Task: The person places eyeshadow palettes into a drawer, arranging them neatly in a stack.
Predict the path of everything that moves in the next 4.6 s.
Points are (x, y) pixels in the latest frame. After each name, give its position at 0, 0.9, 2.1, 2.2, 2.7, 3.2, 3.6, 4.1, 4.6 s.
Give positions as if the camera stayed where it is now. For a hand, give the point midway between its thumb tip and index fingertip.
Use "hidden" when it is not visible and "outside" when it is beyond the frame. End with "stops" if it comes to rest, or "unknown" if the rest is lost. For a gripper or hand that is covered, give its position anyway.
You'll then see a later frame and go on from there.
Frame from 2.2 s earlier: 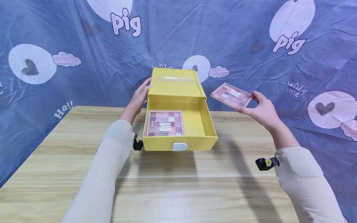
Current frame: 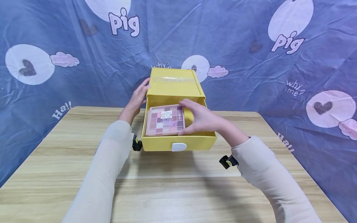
pink eyeshadow palette: (166, 120) (164, 122) (164, 122) (164, 122) (164, 122) (164, 122) (163, 121) (164, 116) (164, 109)
yellow drawer with white handle: (179, 128) (179, 128) (179, 128) (179, 128) (179, 128) (178, 125) (178, 125) (178, 120) (177, 115)
right hand: (182, 118) (181, 120) (172, 168) (172, 169) (175, 158) (178, 153) (177, 151) (178, 144) (178, 134)

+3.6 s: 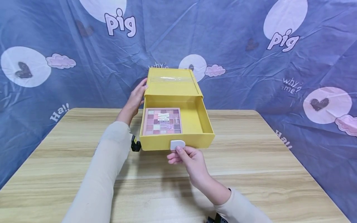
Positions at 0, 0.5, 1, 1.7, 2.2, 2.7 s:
pink eyeshadow palette: (162, 121) (163, 116) (162, 109) (163, 100) hidden hidden
yellow drawer with white handle: (177, 125) (177, 120) (175, 115) (175, 108) (174, 105) (173, 104)
right hand: (177, 150) (177, 143) (177, 134) (176, 121) (175, 113) (173, 109)

